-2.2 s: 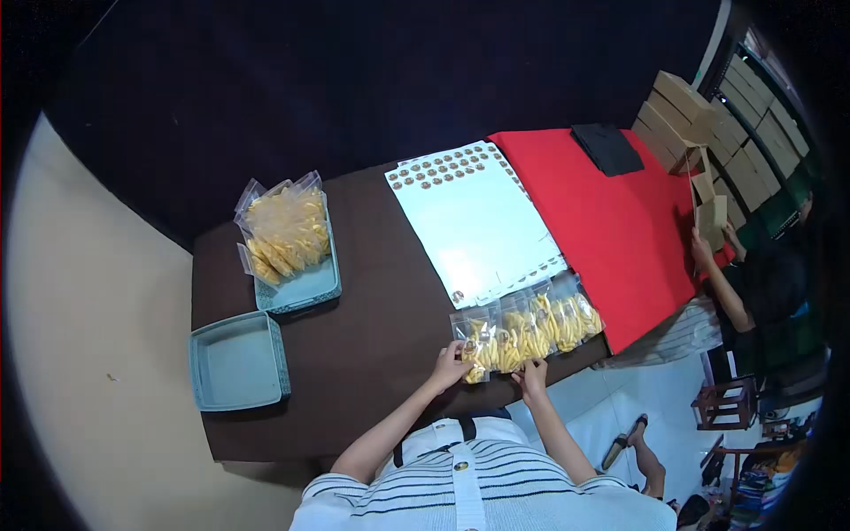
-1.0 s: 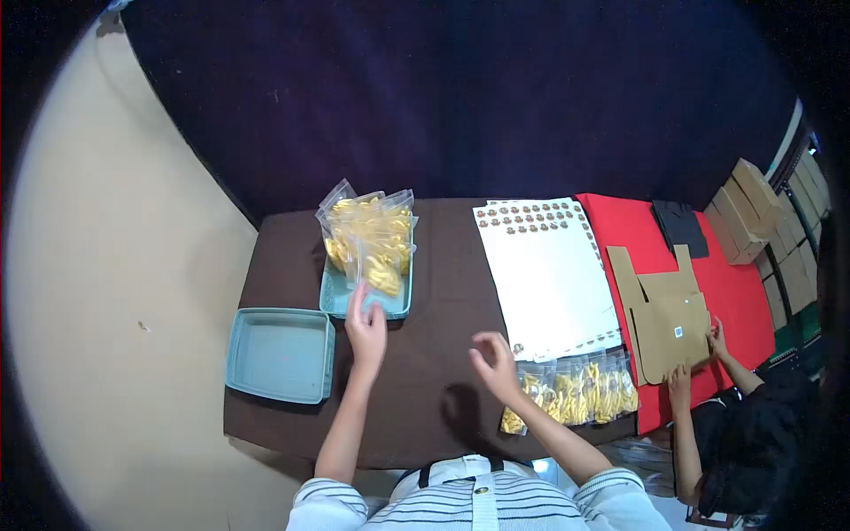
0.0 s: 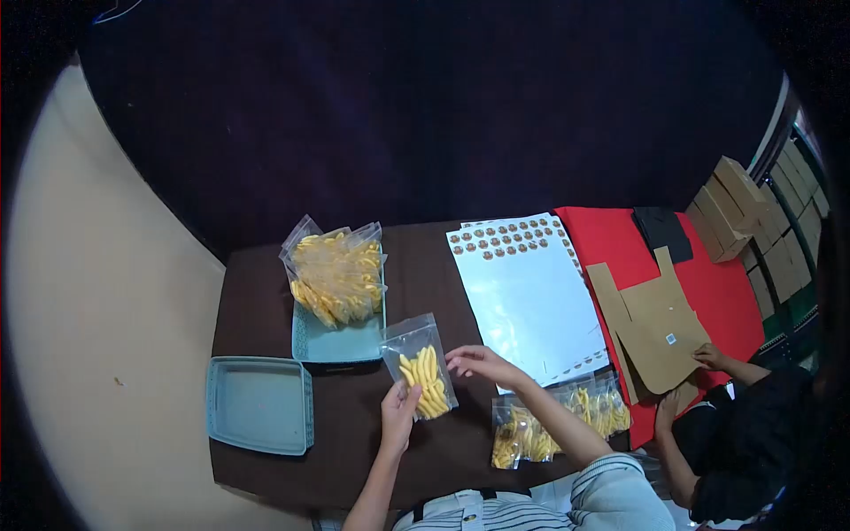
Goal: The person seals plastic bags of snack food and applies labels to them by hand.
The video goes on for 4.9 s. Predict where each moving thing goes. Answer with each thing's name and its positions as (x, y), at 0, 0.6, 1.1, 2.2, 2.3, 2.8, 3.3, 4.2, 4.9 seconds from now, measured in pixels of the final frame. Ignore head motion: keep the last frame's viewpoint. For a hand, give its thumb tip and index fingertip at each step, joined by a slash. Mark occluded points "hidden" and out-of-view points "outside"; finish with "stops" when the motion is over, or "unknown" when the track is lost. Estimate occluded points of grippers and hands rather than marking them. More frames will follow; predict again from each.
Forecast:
clear zip bag of yellow snack sticks: (421, 370) (399, 371) (405, 374) (439, 409) (442, 415) (443, 428) (445, 432) (459, 422) (466, 428)
round sticker label: hidden (488, 256) (488, 256) (446, 431) (449, 436) (451, 443) (450, 441) (462, 436) (469, 441)
left hand: (417, 388)/(419, 375) (398, 386)/(399, 378) (400, 387)/(404, 381) (445, 440)/(438, 410) (451, 447)/(441, 416) (454, 456)/(449, 427) (453, 456)/(451, 431) (446, 435)/(460, 427) (461, 443)/(466, 433)
right hand: (457, 359)/(449, 359) (489, 262)/(491, 253) (486, 264)/(489, 255) (461, 427)/(469, 415) (462, 432)/(470, 421) (461, 440)/(472, 428) (475, 422)/(490, 417) (475, 432)/(479, 438) (477, 442)/(483, 445)

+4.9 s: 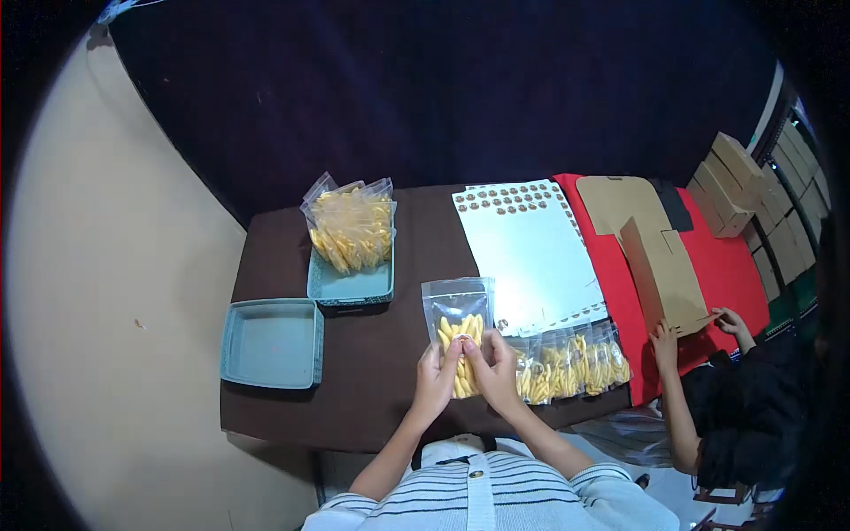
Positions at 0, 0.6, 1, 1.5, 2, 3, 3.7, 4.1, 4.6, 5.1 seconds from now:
clear zip bag of yellow snack sticks: (460, 331) (461, 335) (453, 353) (449, 362) (434, 359) (463, 361) (437, 364) (436, 376) (480, 369) (483, 378)
round sticker label: (462, 344) (462, 347) (451, 363) (440, 366) (428, 369) hidden hidden hidden hidden (483, 378)
left hand: (455, 344)/(461, 339) (448, 344)/(458, 341) (432, 331)/(431, 327) (438, 340)/(436, 337) (414, 332)/(411, 332) (451, 351)/(455, 341) (417, 342)/(413, 346) (407, 328)/(410, 329) (426, 345)/(424, 336) (484, 390)/(477, 377)
right hand: (469, 342)/(476, 349) (475, 344)/(478, 350) (469, 358)/(486, 328) (455, 345)/(463, 342) (470, 352)/(479, 349) (474, 343)/(481, 336) (463, 366)/(470, 361) (457, 378)/(447, 357) (479, 382)/(502, 380) (540, 384)/(550, 384)

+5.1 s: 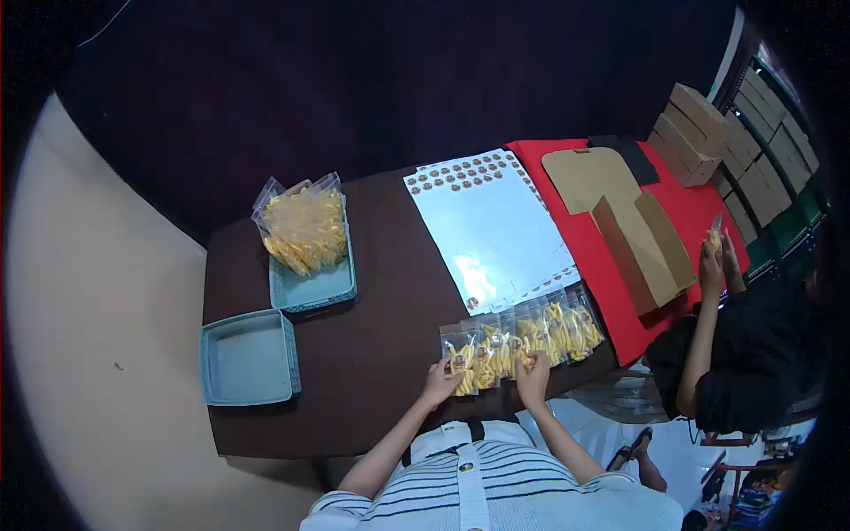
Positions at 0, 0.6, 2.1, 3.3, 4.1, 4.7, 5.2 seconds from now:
clear zip bag of yellow snack sticks: (461, 360) (481, 354) (477, 362) stops
clear zip bag of yellow snack sticks: hidden hidden (384, 313) (374, 316) (380, 319) (378, 309) (409, 322)
round sticker label: (460, 361) (479, 354) hidden hidden hidden hidden hidden
round sticker label: hidden hidden (454, 187) (454, 187) (456, 187) (421, 200) (406, 323)
left hand: (462, 373)/(453, 360) (485, 371)/(475, 351) (348, 312)/(354, 299) (375, 326)/(371, 318) (380, 329)/(376, 322) (381, 319)/(373, 308) (391, 331)/(400, 319)
right hand: (518, 359)/(529, 358) (584, 345)/(591, 348) (408, 355)/(410, 317) (456, 199)/(459, 190) (456, 206)/(460, 190) (435, 207)/(436, 207) (427, 321)/(430, 302)

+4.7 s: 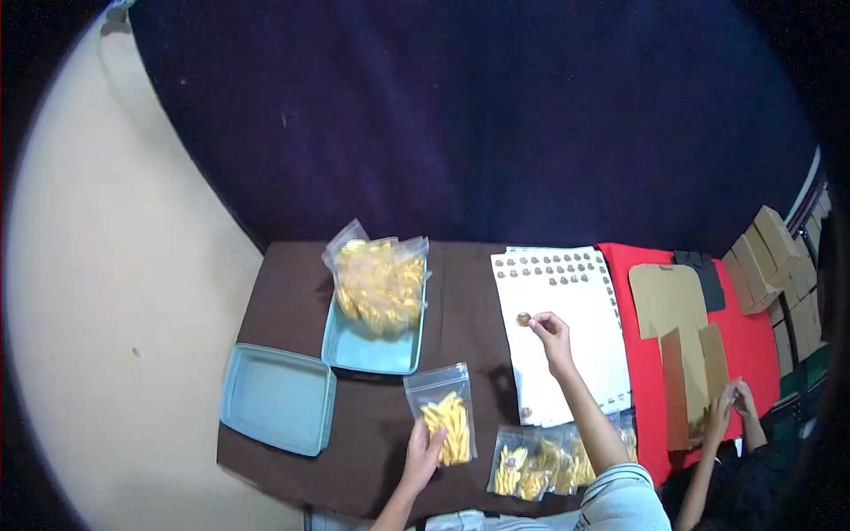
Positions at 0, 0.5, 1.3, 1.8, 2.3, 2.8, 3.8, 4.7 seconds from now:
clear zip bag of yellow snack sticks: (444, 417) (477, 450) (483, 480) (486, 476) (482, 473) (479, 472) (485, 473) (491, 501)
round sticker label: (523, 319) (492, 484) (495, 521) (494, 498) (489, 497) (484, 495) (495, 495) (492, 530)
left hand: (444, 430)/(438, 413) (458, 458)/(468, 442) (480, 494)/(485, 471) (488, 496)/(484, 469) (478, 484)/(476, 470) (467, 473)/(480, 467) (481, 487)/(485, 465) (475, 484)/(475, 480)
right hand: (531, 323)/(532, 323) (503, 468)/(512, 451) (501, 496)/(517, 480) (509, 486)/(534, 458) (488, 486)/(501, 474) (524, 465)/(504, 471) (505, 476)/(501, 474) (510, 501)/(521, 485)

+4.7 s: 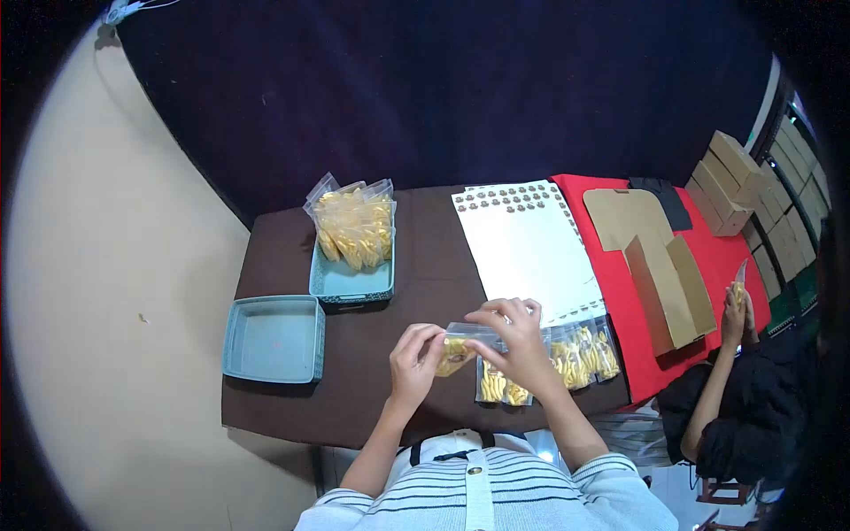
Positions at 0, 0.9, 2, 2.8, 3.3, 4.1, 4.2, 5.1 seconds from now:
clear zip bag of yellow snack sticks: (457, 349) (436, 366) (456, 338) (452, 373) (425, 360) (429, 362) (427, 363) (482, 364)
round sticker label: (454, 357) (433, 376) hidden hidden hidden (439, 366) (439, 367) (469, 369)
left hand: (441, 337)/(439, 332) (419, 338)/(415, 341) (449, 341)/(445, 326) (444, 340)/(447, 342) (399, 328)/(405, 330) (424, 315)/(428, 323) (418, 310)/(425, 310) (475, 384)/(472, 372)
right hand: (473, 342)/(478, 321) (462, 354)/(468, 344) (464, 338)/(461, 333) (450, 352)/(463, 350) (454, 370)/(465, 365) (447, 380)/(437, 343) (447, 382)/(442, 354) (479, 383)/(498, 369)

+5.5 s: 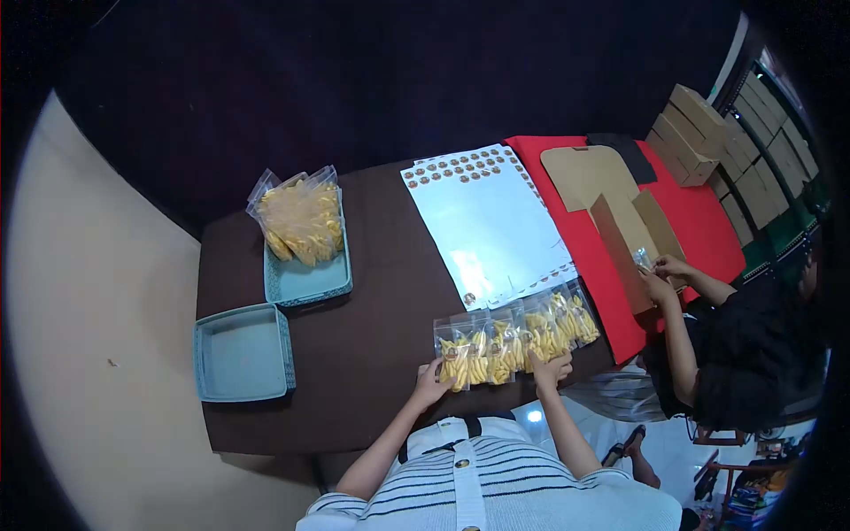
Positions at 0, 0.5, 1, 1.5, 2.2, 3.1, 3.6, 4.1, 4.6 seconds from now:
clear zip bag of yellow snack sticks: (453, 356) (474, 347) (466, 351) stops
clear zip bag of yellow snack sticks: hidden hidden hidden (301, 227) (403, 285) (374, 281) (373, 274) (373, 282) (386, 302)
round sticker label: hidden (463, 178) (463, 178) (463, 178) (463, 178) (463, 178) (463, 177) (458, 177) (396, 276)
left hand: (455, 378)/(443, 357) (479, 368)/(466, 348) (381, 303)/(371, 290) (332, 246)/(302, 236) (383, 304)/(370, 273) (380, 299)/(378, 291) (379, 292)/(376, 285) (381, 302)/(376, 292) (391, 325)/(383, 307)
right hand: (528, 353)/(566, 347) (545, 345)/(577, 343) (536, 330)/(567, 318) (448, 326)/(459, 306) (427, 301)/(436, 265) (459, 200)/(459, 198) (467, 187)/(466, 178) (467, 180)/(468, 178) (414, 274)/(412, 269)

